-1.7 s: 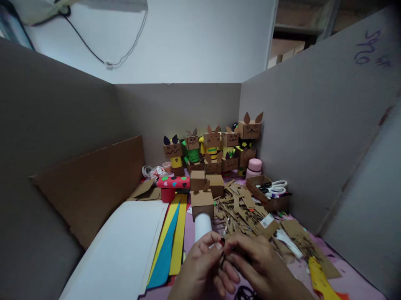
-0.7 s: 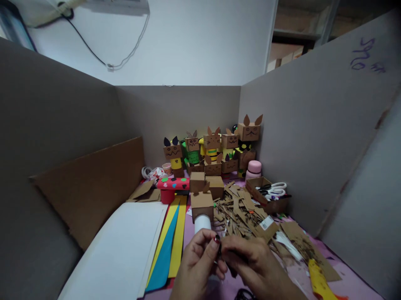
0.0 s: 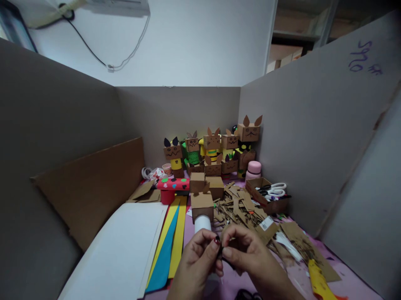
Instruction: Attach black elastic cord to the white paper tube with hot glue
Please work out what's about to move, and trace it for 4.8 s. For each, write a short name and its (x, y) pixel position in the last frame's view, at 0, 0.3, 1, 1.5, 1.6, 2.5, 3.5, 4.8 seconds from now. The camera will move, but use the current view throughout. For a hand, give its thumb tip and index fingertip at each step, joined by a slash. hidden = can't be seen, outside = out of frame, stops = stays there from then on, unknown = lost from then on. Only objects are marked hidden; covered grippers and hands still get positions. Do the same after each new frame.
left hand: (221, 240)/(217, 247) (222, 239)/(217, 245) (221, 238)/(219, 246) (225, 243)/(225, 251) (225, 242)/(225, 251) (221, 241)/(221, 250) (219, 242)/(218, 246) (224, 240)/(219, 246)
right hand: (222, 251)/(226, 250) (227, 237)/(228, 241) (227, 238)/(231, 248) (226, 244)/(226, 252) (227, 244)/(226, 253) (225, 247)/(228, 247) (226, 250)/(224, 264) (232, 239)/(231, 245)

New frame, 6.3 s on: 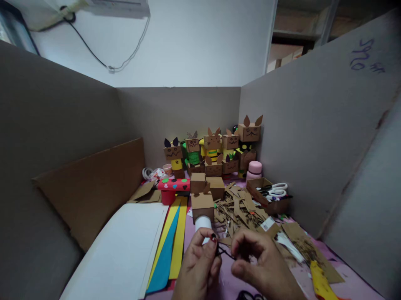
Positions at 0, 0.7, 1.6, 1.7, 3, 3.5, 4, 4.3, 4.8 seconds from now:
short black elastic cord: (222, 252) (223, 245) (236, 254) (237, 254) (230, 239) (219, 233) (228, 237) stops
left hand: (216, 236)/(214, 241) (216, 236)/(216, 242) (235, 255)/(234, 258) (235, 255)/(236, 254) (225, 245)/(222, 249) unknown
right hand: (227, 270)/(233, 259) (235, 232)/(233, 241) (241, 225)/(241, 234) (241, 225)/(241, 233) (256, 212)/(257, 214) (227, 244)/(218, 236) (229, 235)/(227, 245) stops

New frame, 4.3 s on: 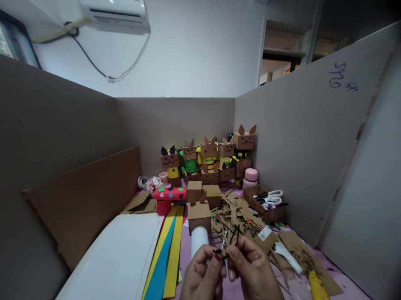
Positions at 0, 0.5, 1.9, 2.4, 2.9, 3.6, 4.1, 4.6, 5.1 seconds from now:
short black elastic cord: (226, 250) (227, 251) (225, 251) (225, 251) (224, 256) (224, 260) (225, 259) (224, 256) (224, 260)

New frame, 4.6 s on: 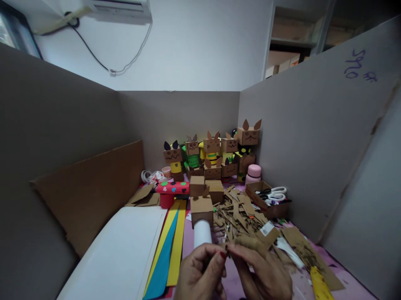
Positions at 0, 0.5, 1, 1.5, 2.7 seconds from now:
short black elastic cord: (226, 249) (227, 254) (220, 253) (216, 256) (218, 248)
right hand: (237, 256)/(229, 249) (236, 258)/(230, 257) (234, 253)/(232, 255) (234, 249)/(232, 266) (232, 236)/(228, 247)

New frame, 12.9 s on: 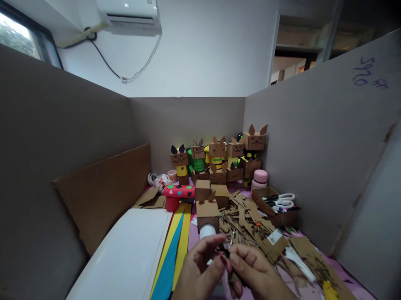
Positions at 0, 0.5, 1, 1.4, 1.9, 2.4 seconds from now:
short black elastic cord: (226, 252) (214, 267) outside outside hidden hidden
left hand: (223, 251)/(224, 240) (213, 241)/(216, 246) (252, 296)/(259, 296) outside outside outside
right hand: (229, 254)/(227, 275) (237, 292)/(235, 296) outside outside outside outside

